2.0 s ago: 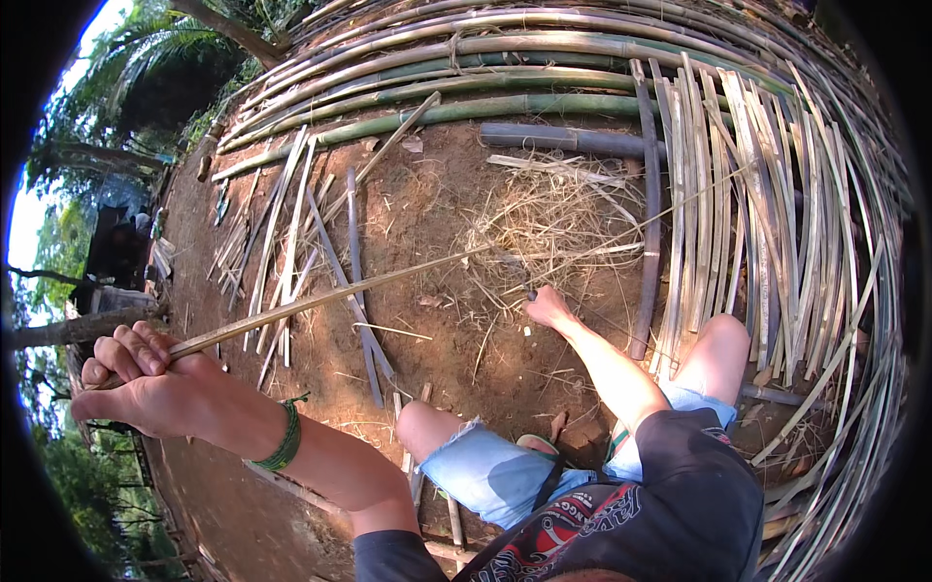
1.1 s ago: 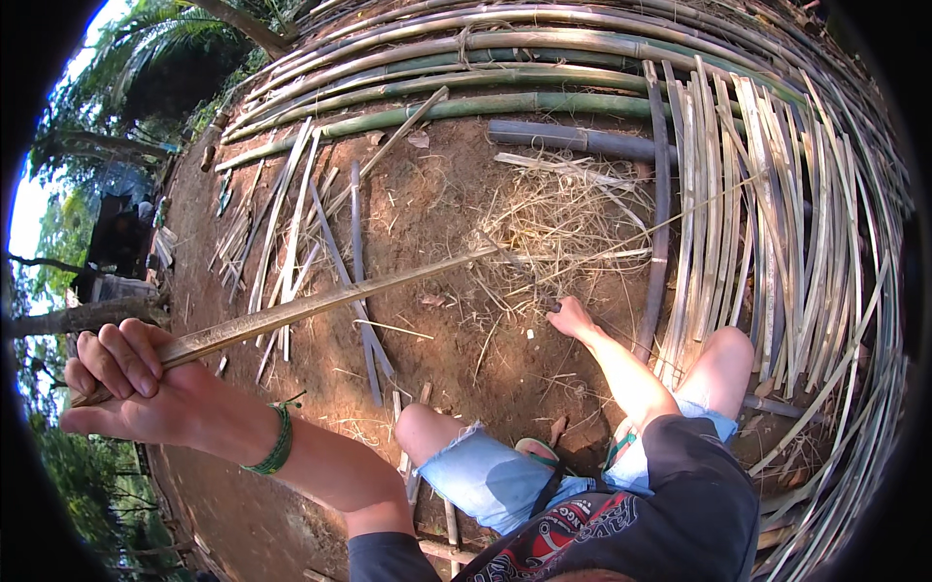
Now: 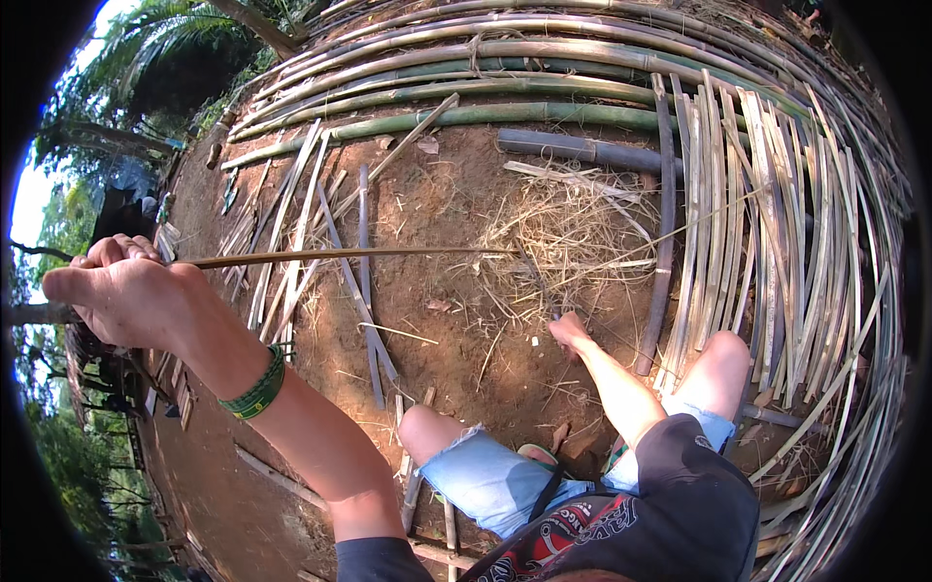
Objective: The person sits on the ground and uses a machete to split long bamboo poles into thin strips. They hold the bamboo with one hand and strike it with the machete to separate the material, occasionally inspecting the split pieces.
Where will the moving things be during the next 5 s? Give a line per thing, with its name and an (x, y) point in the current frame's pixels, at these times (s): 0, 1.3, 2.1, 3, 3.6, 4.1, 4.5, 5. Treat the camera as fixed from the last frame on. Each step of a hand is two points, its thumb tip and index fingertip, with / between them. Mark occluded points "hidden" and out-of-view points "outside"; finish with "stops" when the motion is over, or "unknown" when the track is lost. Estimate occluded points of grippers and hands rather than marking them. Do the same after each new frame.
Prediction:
machete: (542, 288) (543, 283) (575, 349) (502, 280) (535, 306) (536, 298) (535, 298) (526, 291)
split bamboo strip with dark skin: (328, 253) hidden (370, 196) (361, 226) (397, 201) (388, 189) (371, 203) (363, 209)
right hand: (551, 324)/(557, 332) (556, 323)/(560, 327) (581, 377)/(588, 384) (506, 330)/(511, 337) (517, 344)/(520, 352) (521, 346)/(525, 357) (521, 342)/(524, 349) (523, 337)/(526, 344)

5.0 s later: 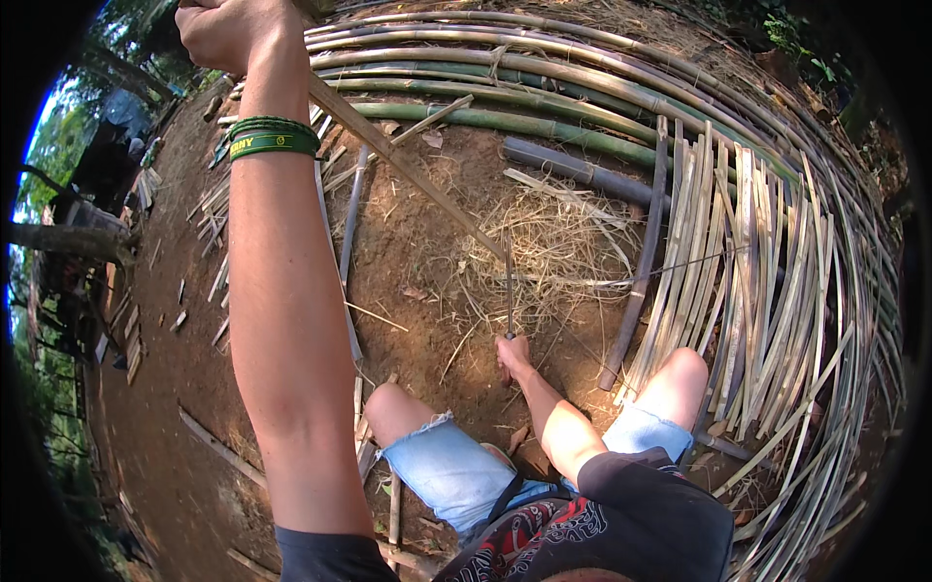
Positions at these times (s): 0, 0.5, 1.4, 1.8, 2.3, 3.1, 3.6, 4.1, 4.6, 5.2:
machete: (508, 291) (503, 311) (510, 309) (512, 293) (508, 241) (674, 17) (681, 114) (566, 332) (378, 314) (505, 314)
split bamboo strip with dark skin: (400, 163) (389, 168) (401, 163) (392, 167) (325, 188) (587, 62) (495, 185) (332, 315) (419, 319) (441, 295)
left hand: outside outside outside/(217, 3) (176, 12)/(212, 19) (117, 56)/(190, 40) (341, 285)/(454, 221) (231, 327)/(250, 274) (187, 325)/(260, 335) (259, 345)/(335, 346) (251, 308)/(324, 332)
right hand: (497, 336)/(499, 343) (508, 340)/(509, 349) (491, 347)/(494, 354) (501, 341)/(504, 351) (504, 306)/(511, 312) (564, 77)/(577, 98) (654, 105)/(650, 135) (562, 337)/(552, 364) (459, 402)/(475, 407) (508, 343)/(512, 375)

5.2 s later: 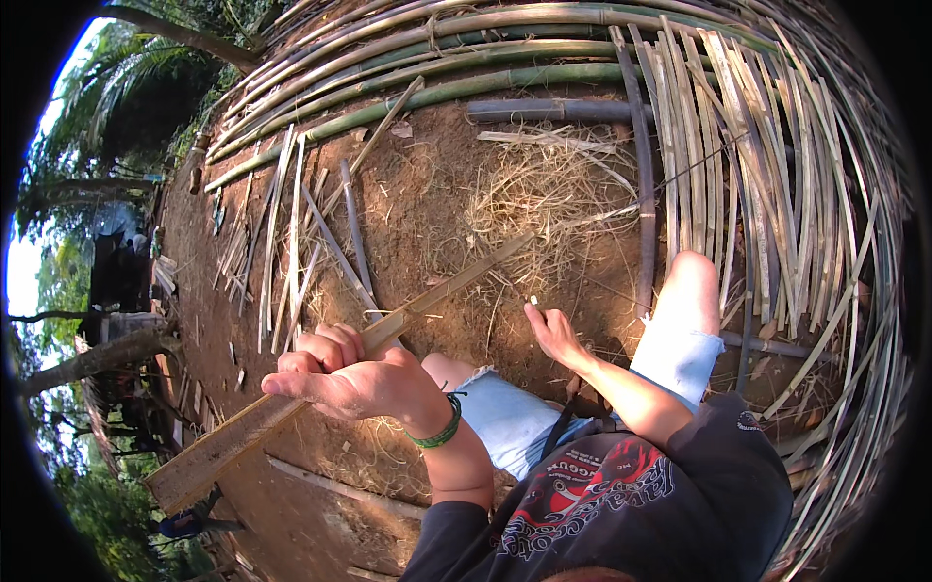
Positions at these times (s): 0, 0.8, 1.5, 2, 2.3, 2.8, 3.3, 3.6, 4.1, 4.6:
machete: (510, 284) (477, 290) (421, 280) (500, 284) (506, 290) (459, 301) (454, 290) (500, 302) (527, 286) (517, 293)
split bamboo strip with dark skin: (400, 320) (399, 328) (373, 313) (381, 328) (386, 332) (348, 323) (365, 341) (368, 343) (381, 340) (388, 351)
left hand: (259, 391)/(321, 383) (256, 400)/(316, 392) (240, 370)/(302, 323) (254, 410)/(311, 356) (261, 419)/(310, 363) (245, 365)/(296, 331) (255, 411)/(292, 361) (256, 417)/(291, 368) (260, 425)/(297, 373) (268, 444)/(305, 389)
right hand: (520, 311)/(537, 338) (525, 309)/(541, 322) (491, 333)/(507, 357) (526, 321)/(539, 354) (531, 325)/(541, 352) (493, 341)/(508, 368) (504, 350)/(522, 370) (518, 330)/(538, 356) (538, 315)/(555, 344) (541, 326)/(558, 357)

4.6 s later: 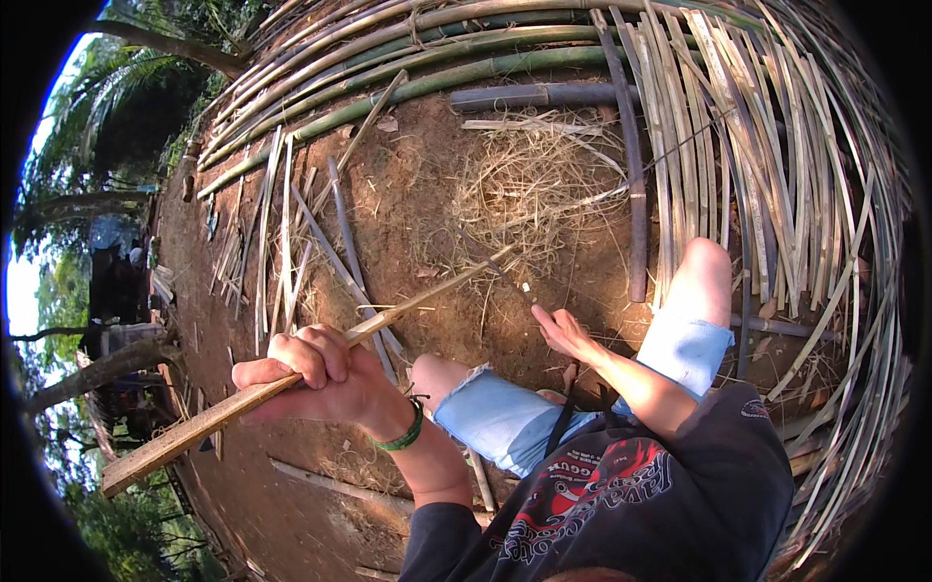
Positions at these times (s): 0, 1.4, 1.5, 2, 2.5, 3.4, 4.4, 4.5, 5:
machete: (510, 276) (386, 304) (446, 277) (483, 283) (516, 272) (477, 278) (503, 280) (533, 278) (537, 273)
split bamboo strip with dark skin: (364, 329) (336, 315) (334, 314) (345, 313) (352, 315) (376, 330) (352, 325) (356, 320) (366, 341)
left hand: (243, 428)/(279, 369) (224, 382)/(264, 339) (216, 387)/(256, 345) (216, 395)/(265, 365) (220, 399)/(268, 363) (258, 459)/(292, 395) (221, 432)/(249, 380) (217, 427)/(249, 379) (239, 460)/(266, 416)
right hand: (535, 310)/(554, 342) (458, 364)/(458, 369) (486, 335)/(488, 350) (501, 318)/(511, 340) (529, 298)/(541, 328) (512, 328)/(523, 349) (533, 308)/(543, 332) (544, 301)/(556, 325) (552, 297)/(567, 322)

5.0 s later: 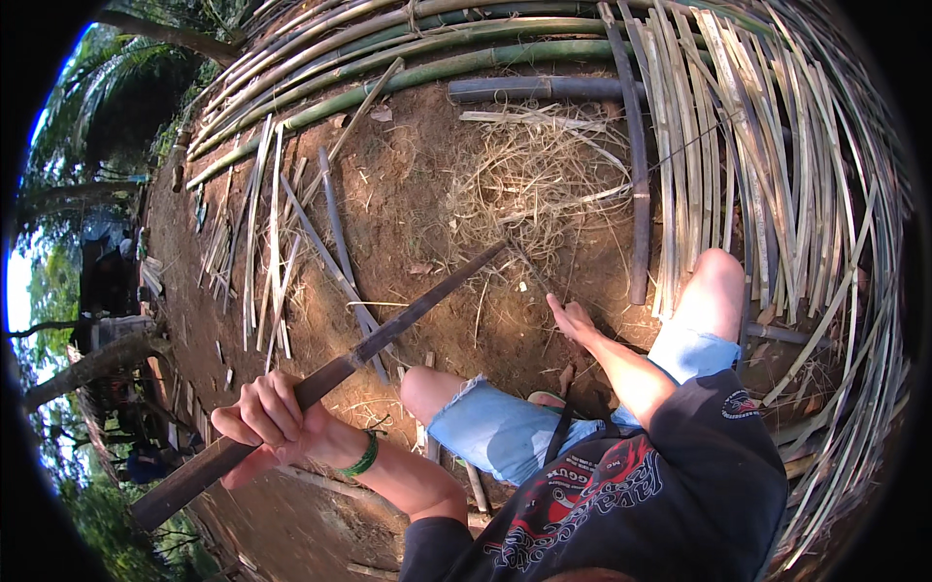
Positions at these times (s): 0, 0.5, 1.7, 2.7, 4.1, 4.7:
machete: (533, 274) (529, 265) (536, 267) (528, 266) (476, 288) (407, 308)
split bamboo strip with dark skin: (357, 356) (351, 361) (329, 350) (331, 371) (317, 338) (331, 340)
left hand: (227, 488)/(252, 440) (230, 486)/(254, 440) (199, 460)/(244, 401) (209, 467)/(269, 430) (182, 413)/(224, 359) (195, 430)/(232, 360)
right hand: (549, 299)/(563, 324) (550, 293)/(564, 321) (553, 286)/(567, 306) (547, 281)/(568, 299) (509, 319)/(519, 341) (479, 364)/(491, 377)

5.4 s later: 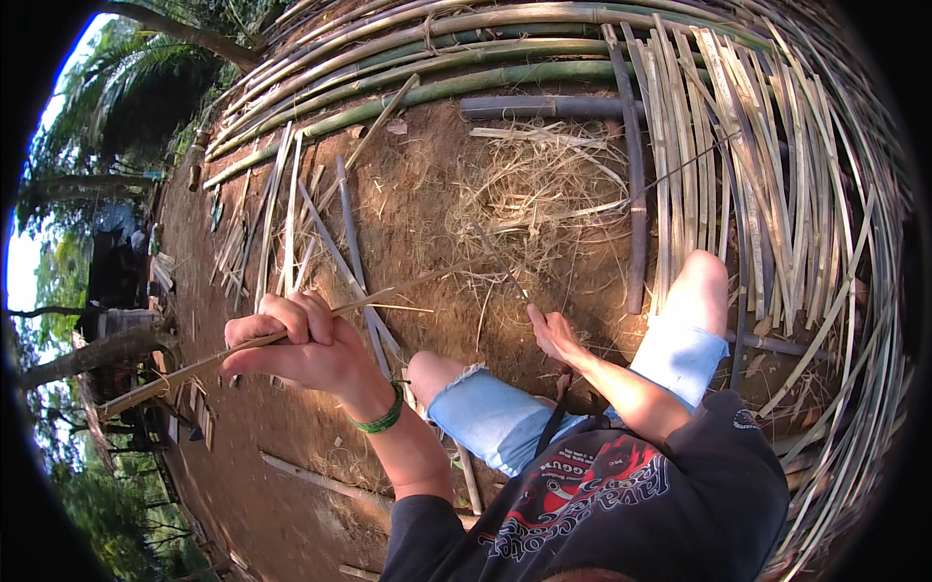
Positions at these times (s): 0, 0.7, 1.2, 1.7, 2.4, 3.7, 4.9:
machete: (510, 274) (510, 277) (535, 268) (547, 268) (550, 258) (518, 285) (508, 275)
split bamboo strip with dark skin: (342, 308) (354, 291) (319, 308) (280, 336) (294, 316) hidden hidden
left hand: (226, 376)/(267, 321) (218, 340)/(266, 310) (196, 354)/(232, 321) (231, 442)/(238, 424) (297, 385)/(316, 365) (517, 311)/(507, 319) (506, 303)/(497, 304)
right hand: (527, 309)/(542, 339) (521, 303)/(531, 330) (553, 283)/(570, 296) (556, 281)/(572, 307) (565, 275)/(581, 295) (733, 229)/(734, 227) (724, 311)/(734, 308)

